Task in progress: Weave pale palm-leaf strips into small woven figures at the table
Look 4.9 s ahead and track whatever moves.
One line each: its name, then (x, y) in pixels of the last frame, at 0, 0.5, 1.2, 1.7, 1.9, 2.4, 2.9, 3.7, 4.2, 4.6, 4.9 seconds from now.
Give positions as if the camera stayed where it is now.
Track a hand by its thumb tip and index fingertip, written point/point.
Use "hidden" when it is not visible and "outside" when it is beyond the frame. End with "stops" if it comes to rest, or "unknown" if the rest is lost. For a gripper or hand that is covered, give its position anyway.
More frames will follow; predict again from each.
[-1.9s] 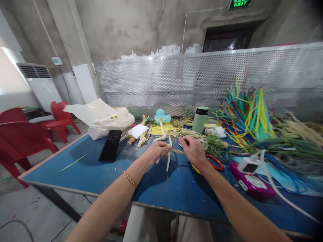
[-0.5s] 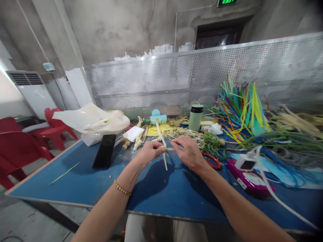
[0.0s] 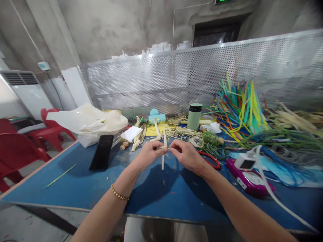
left hand: (170, 149)/(163, 155) (172, 151)/(167, 150) (165, 151)/(165, 151) (168, 150)/(168, 146) (171, 150)/(170, 152) (172, 148)/(166, 154) (174, 152)/(167, 157) (171, 152)/(165, 155) (172, 155)/(166, 157) (170, 149)/(164, 153) (171, 150)/(166, 153)
right hand: (171, 148)/(171, 153) (168, 148)/(169, 151) (168, 150)/(172, 153) (168, 148)/(169, 151) (168, 146)/(172, 152) (169, 145)/(172, 149) (170, 145)/(173, 149) (169, 150)/(171, 153) (169, 147)/(171, 154) (171, 146)/(175, 154) (170, 153)/(176, 161)

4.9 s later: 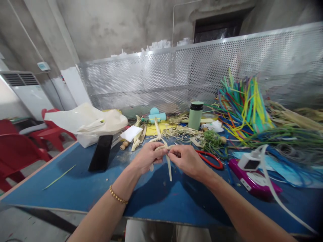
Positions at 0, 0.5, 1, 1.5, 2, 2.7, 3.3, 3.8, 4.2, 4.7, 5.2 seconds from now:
left hand: (171, 150)/(166, 153) (169, 149)/(163, 153) (170, 151)/(168, 152) (175, 153)/(169, 159) (176, 156)/(169, 161) (167, 150)/(165, 150) (169, 149)/(168, 143) (169, 148)/(168, 142) (166, 152)/(169, 148) (175, 150)/(173, 154) (175, 154)/(172, 158)
right hand: (170, 153)/(177, 162) (170, 154)/(175, 161) (176, 140)/(178, 150) (169, 147)/(177, 154) (170, 146)/(177, 153) (168, 152)/(168, 153) (171, 152)/(170, 152) (173, 153)/(173, 151) (171, 147)/(175, 153) (172, 146)/(174, 150) (173, 148)/(175, 153)

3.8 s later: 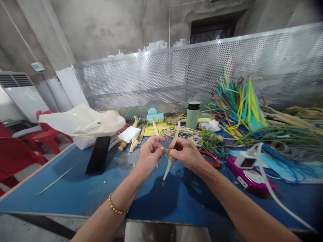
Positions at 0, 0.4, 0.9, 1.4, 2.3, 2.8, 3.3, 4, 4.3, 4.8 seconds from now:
left hand: (167, 148)/(165, 142) (164, 153)/(167, 148) (173, 150)/(171, 154) (173, 154)/(169, 158) (168, 150)/(166, 152) (172, 154)/(166, 154) (168, 152)/(161, 152) (165, 149)/(162, 147) (168, 150)/(166, 148) (166, 148)/(166, 150)
right hand: (171, 153)/(171, 151) (169, 147)/(173, 153) (169, 146)/(172, 150) (171, 148)/(172, 153) (171, 151)/(170, 154) (170, 150)/(171, 156) (169, 148)/(172, 154) (167, 151)/(169, 157) (167, 152)/(168, 158) (168, 149)/(173, 157)

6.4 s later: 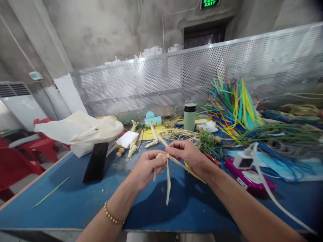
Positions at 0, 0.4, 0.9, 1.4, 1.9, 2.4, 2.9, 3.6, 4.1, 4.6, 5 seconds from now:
left hand: (168, 158)/(169, 160) (170, 156)/(165, 163) (170, 159)/(168, 164) (171, 159)/(168, 165) (166, 154)/(167, 156) (167, 154)/(165, 159) (166, 154)/(163, 157) (164, 153)/(165, 152) (166, 156)/(161, 158) stops
right hand: (166, 147)/(170, 155) (163, 150)/(170, 157) (165, 151)/(172, 158) (165, 150)/(172, 156) (168, 152)/(172, 160) (169, 156)/(171, 163) (167, 155)/(168, 160) (170, 151)/(171, 157) (166, 155)/(167, 158) (167, 157)/(169, 158) (168, 159)/(171, 159)

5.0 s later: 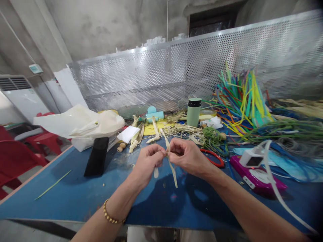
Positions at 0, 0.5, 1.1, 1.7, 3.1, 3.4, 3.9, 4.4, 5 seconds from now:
pale palm-leaf strip weaving: (167, 153) (167, 154) (165, 152) (168, 154) (168, 155) (165, 150) (164, 149) (163, 149) (162, 148)
left hand: (167, 153)/(165, 156) (166, 154)/(165, 156) (166, 151)/(166, 149) (171, 152)/(168, 158) (170, 154)/(171, 155) (167, 150)/(165, 149) (168, 149)/(169, 151) (165, 147)/(164, 155) (164, 148)/(163, 154)
right hand: (171, 156)/(174, 156) (171, 157)/(172, 155) (168, 152)/(170, 154) (167, 146)/(168, 149) (173, 141)/(175, 147) (172, 145)/(172, 150) (168, 150)/(168, 158) (166, 153)/(169, 161) (171, 145)/(170, 152)

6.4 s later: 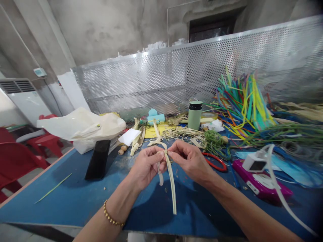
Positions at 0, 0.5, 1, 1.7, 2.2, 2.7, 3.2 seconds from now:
pale palm-leaf strip weaving: (166, 153) (164, 152) (170, 159) (170, 162) (170, 157) stops
left hand: (167, 153)/(164, 156) (167, 152)/(164, 151) (175, 160)/(170, 162) (175, 165)/(169, 167) (173, 160)/(173, 160) (170, 153)/(166, 155) (166, 154)/(165, 158)

